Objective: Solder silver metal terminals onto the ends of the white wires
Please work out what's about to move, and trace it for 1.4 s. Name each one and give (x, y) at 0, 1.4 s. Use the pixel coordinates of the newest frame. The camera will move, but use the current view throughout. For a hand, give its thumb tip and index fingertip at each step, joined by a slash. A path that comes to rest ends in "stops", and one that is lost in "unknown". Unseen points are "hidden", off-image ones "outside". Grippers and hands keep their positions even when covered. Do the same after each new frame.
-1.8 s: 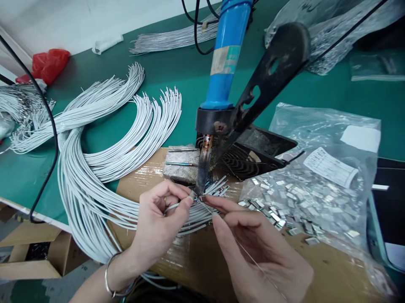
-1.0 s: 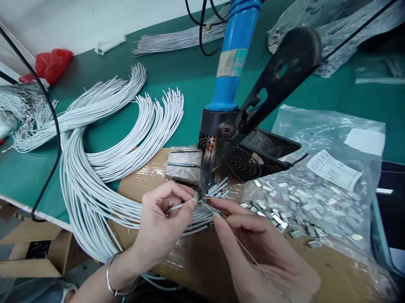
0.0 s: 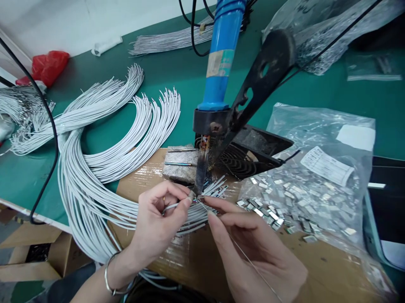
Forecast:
white wire with silver terminal: (173, 205) (173, 259)
left hand: (196, 200)/(189, 205) (198, 251)/(189, 261)
right hand: (210, 213)/(214, 227) (258, 256)/(236, 263)

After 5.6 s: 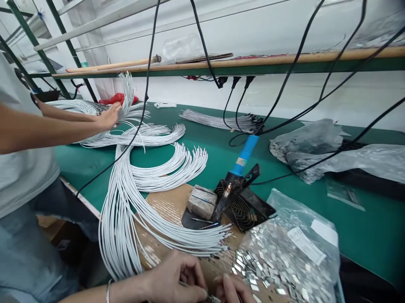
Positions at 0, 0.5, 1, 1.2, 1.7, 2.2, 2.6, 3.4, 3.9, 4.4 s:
white wire with silver terminal: (187, 286) (187, 286) (186, 285) (185, 280) (191, 298) (182, 293) hidden hidden hidden hidden
white wire with stripped ends: hidden hidden hidden hidden hidden hidden hidden (216, 285) (198, 254) (197, 261)
left hand: outside/(200, 289) outside/(200, 290) (213, 301)/(201, 290) (210, 292)/(201, 292) (188, 257)/(194, 252) (166, 275)/(171, 288) (157, 249)/(160, 245) (233, 298)/(212, 293) (209, 259)/(195, 264) (211, 270)/(193, 271)

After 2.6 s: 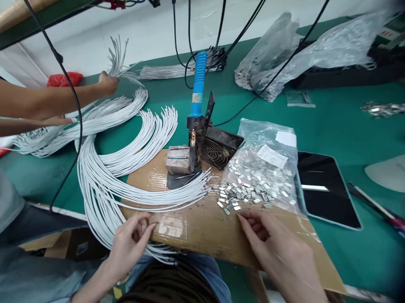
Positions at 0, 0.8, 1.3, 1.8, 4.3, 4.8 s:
white wire with stripped ends: hidden (204, 230) (184, 212) (184, 219) (177, 232) (175, 232)
thin solder wire: hidden (296, 260) (238, 249) (225, 240) hidden hidden
left hand: (152, 224)/(154, 218) (219, 235)/(203, 237) (193, 213)/(185, 221) (197, 221)/(184, 228) (187, 233)/(187, 244) (175, 237)/(180, 240)
right hand: (241, 212)/(241, 218) (256, 211)/(250, 207) (202, 218)/(196, 219) (197, 220)/(193, 228) unknown

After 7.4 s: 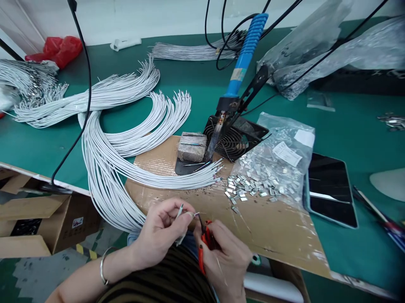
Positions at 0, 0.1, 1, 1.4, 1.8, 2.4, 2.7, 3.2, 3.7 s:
white wire with stripped ends: (180, 210) (173, 211) (185, 196) (184, 198) (184, 201) (183, 202) (182, 202) (188, 202) (183, 195)
thin solder wire: (221, 268) (222, 265) (232, 243) (237, 231) (238, 236) (240, 239) (245, 237) (223, 223) hidden
red-handled scissors: (204, 240) (255, 244) hidden hidden hidden hidden hidden hidden hidden
left hand: (197, 209)/(195, 217) (191, 207)/(190, 216) (200, 197)/(188, 206) (201, 198)/(188, 207) (203, 202)/(190, 209) (207, 215)/(190, 215) (202, 210)/(191, 212) (198, 199)/(188, 214) (203, 194)/(191, 204)
right hand: (195, 223)/(205, 248) (206, 219)/(208, 228) (232, 219)/(230, 208) (202, 206)/(197, 198) (203, 210)/(199, 203) (200, 213)/(197, 218) (204, 210)/(196, 215) (203, 204)/(195, 211) (213, 198)/(204, 206)

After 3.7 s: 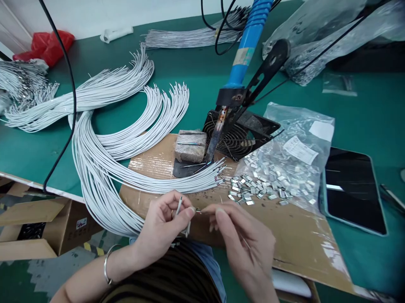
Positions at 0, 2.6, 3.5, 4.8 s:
white wire with stripped ends: (179, 205) (175, 231) (178, 239) (178, 237)
red-handled scissors: hidden hidden (214, 280) (219, 273)
left hand: (201, 205)/(189, 214) (193, 237)/(188, 242) (193, 241)/(191, 248) (199, 241)/(190, 249)

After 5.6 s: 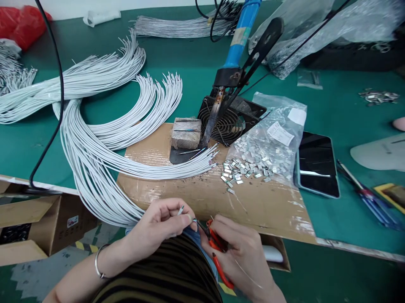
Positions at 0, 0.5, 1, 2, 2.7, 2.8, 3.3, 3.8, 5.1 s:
white wire with stripped ends: (180, 211) (181, 214) (161, 206) (169, 208) (170, 210) (170, 209) (162, 207) (163, 209) (157, 207)
thin solder wire: (246, 273) (245, 277) (241, 272) (233, 262) (233, 266) (234, 267) (238, 201) (228, 264) (235, 207)
red-handled scissors: (215, 244) (215, 245) (212, 242) (206, 235) (206, 236) (207, 236) (249, 234) (203, 241) (265, 238)
left hand: (199, 215)/(192, 227) (199, 221)/(193, 231) (183, 212)/(182, 227) (190, 210)/(186, 219) (192, 213)/(189, 222) (192, 212)/(189, 221) (182, 210)/(180, 220) (183, 208)/(182, 220) (179, 204)/(178, 214)

